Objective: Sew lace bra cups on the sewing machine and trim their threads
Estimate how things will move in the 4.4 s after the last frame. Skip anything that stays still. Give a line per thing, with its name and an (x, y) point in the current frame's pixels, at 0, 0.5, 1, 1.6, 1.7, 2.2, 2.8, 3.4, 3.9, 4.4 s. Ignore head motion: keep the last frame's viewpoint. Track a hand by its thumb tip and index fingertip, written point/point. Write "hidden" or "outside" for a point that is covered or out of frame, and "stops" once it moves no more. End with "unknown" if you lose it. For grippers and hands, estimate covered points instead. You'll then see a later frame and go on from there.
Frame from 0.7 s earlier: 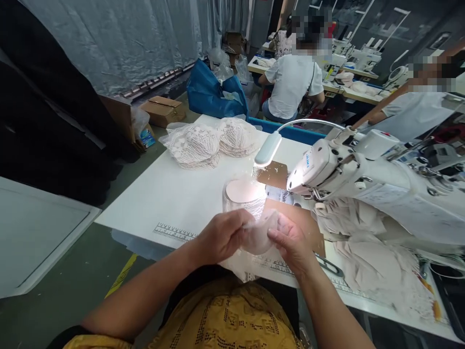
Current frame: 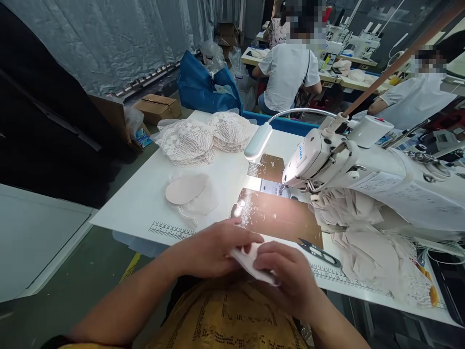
pale pink padded lace bra cup: (254, 264) (264, 262) (261, 250) (250, 237) (251, 236) (261, 242) (256, 247) (256, 247) (256, 246) (247, 174)
left hand: (243, 255)/(257, 235) (252, 270)/(257, 219) (240, 237)/(246, 237) (246, 224)/(255, 222) (239, 219)/(249, 224) (255, 253)/(266, 240) (252, 252)/(254, 241) (259, 231)/(260, 235) (266, 230)/(264, 238) (252, 177)/(246, 186)
right hand: (261, 274)/(259, 271) (266, 243)/(261, 244) (277, 225)/(270, 230) (264, 235)/(263, 240) (266, 234)/(264, 240) (272, 229)/(273, 232) (258, 240)/(259, 243) (263, 229)/(265, 234) (267, 227)/(268, 234) (298, 214)/(293, 212)

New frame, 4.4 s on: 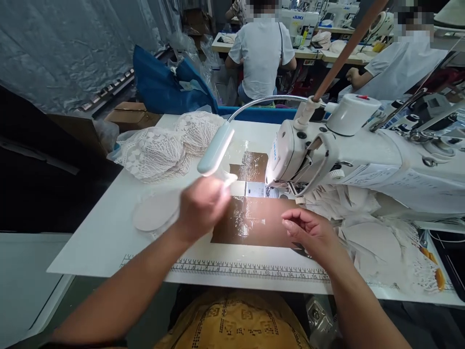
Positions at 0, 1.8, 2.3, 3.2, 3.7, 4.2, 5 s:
pale pink padded lace bra cup: (222, 184) (246, 194) (246, 215) (252, 230) (247, 222) (249, 213) (245, 213)
left hand: (227, 188)/(223, 199) (259, 197)/(264, 188) (244, 223)/(256, 227) (263, 216)/(270, 214) (256, 210)/(266, 196) (259, 214)/(263, 205) (256, 212)/(254, 217)
right hand: (286, 222)/(281, 219) (249, 266)/(240, 275) unknown

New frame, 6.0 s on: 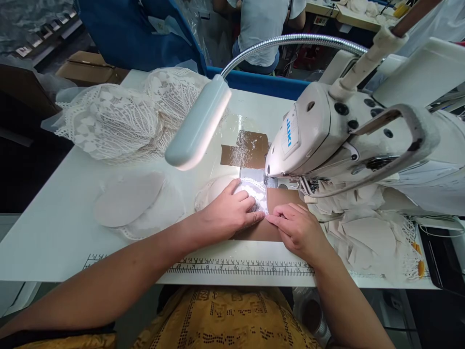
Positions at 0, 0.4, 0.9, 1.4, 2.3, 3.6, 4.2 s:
pale pink padded lace bra cup: (236, 202) (235, 201) (235, 201) (235, 200) (238, 178) (236, 200) (240, 208)
left hand: (252, 214)/(264, 213) (255, 217)/(266, 216) (248, 211)/(263, 202) (249, 209)/(264, 198) (251, 183)/(263, 180) unknown
right hand: (281, 220)/(267, 223) (280, 218)/(263, 215) (280, 219)/(266, 217) (279, 219)/(266, 217) (279, 203)/(264, 191) stops

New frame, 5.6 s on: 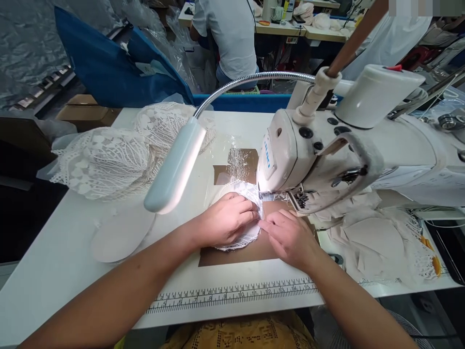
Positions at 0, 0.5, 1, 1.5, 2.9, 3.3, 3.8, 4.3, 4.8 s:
pale pink padded lace bra cup: (235, 216) (235, 215) (236, 214) (234, 214) (236, 215) (237, 209) (236, 207) (236, 206) (236, 202)
left hand: (251, 221)/(260, 218) (251, 224)/(254, 222) (250, 223)/(249, 223) (250, 222)/(249, 223) (255, 219)/(262, 208) (254, 217)/(260, 205) (252, 217)/(259, 211) (250, 216)/(260, 208) (251, 212)/(259, 203)
right hand: (275, 230)/(260, 228) (279, 224)/(263, 214) (280, 223)/(262, 219) (279, 224)/(260, 219) (279, 224)/(262, 212) (277, 219)/(262, 204) (277, 220)/(262, 207) stops

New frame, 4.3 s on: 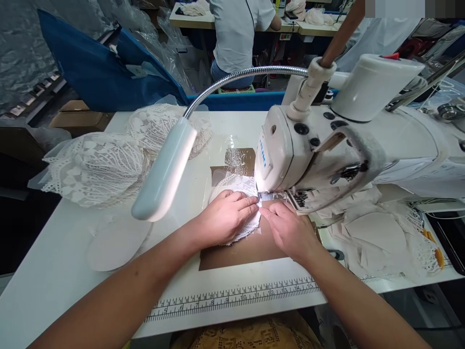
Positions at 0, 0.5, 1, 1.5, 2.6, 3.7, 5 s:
pale pink padded lace bra cup: (235, 207) (235, 203) (234, 200) stops
left hand: (250, 216)/(259, 207) (250, 213)/(258, 203) (249, 211)/(256, 199) (252, 226)/(259, 215) (252, 224)/(260, 217) (253, 224)/(259, 212) (253, 231)/(258, 223)

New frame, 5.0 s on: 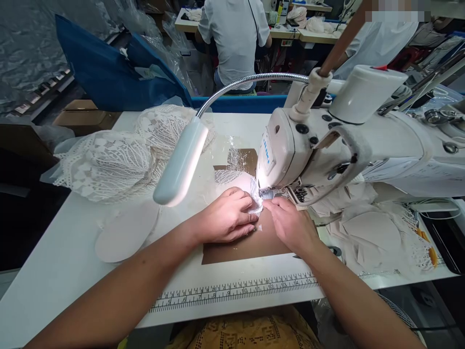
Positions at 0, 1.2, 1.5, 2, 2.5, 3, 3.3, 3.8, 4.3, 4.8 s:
pale pink padded lace bra cup: (238, 196) (235, 189) (232, 187) (223, 186) (218, 179) stops
pale pink padded lace bra cup: (127, 233) (127, 233) (127, 233) (127, 233) (151, 271) (247, 238) (250, 237) (248, 237) (237, 228) (237, 226)
left hand: (255, 226)/(259, 220) (252, 210)/(257, 202) (247, 200)/(251, 193) (228, 198)/(233, 185) (139, 253)/(129, 264) (248, 213)/(257, 196) (250, 202)/(254, 200) (257, 218)/(259, 204) (251, 207)/(259, 200) (258, 225)/(261, 215)
right hand: (277, 214)/(262, 203) (274, 214)/(260, 202) (274, 213)/(261, 206) (271, 216)/(262, 210) (273, 217)/(264, 211) (269, 230)/(268, 237) (268, 221)/(263, 216) (267, 218)/(262, 210) (270, 212)/(261, 204) (279, 214)/(263, 208)

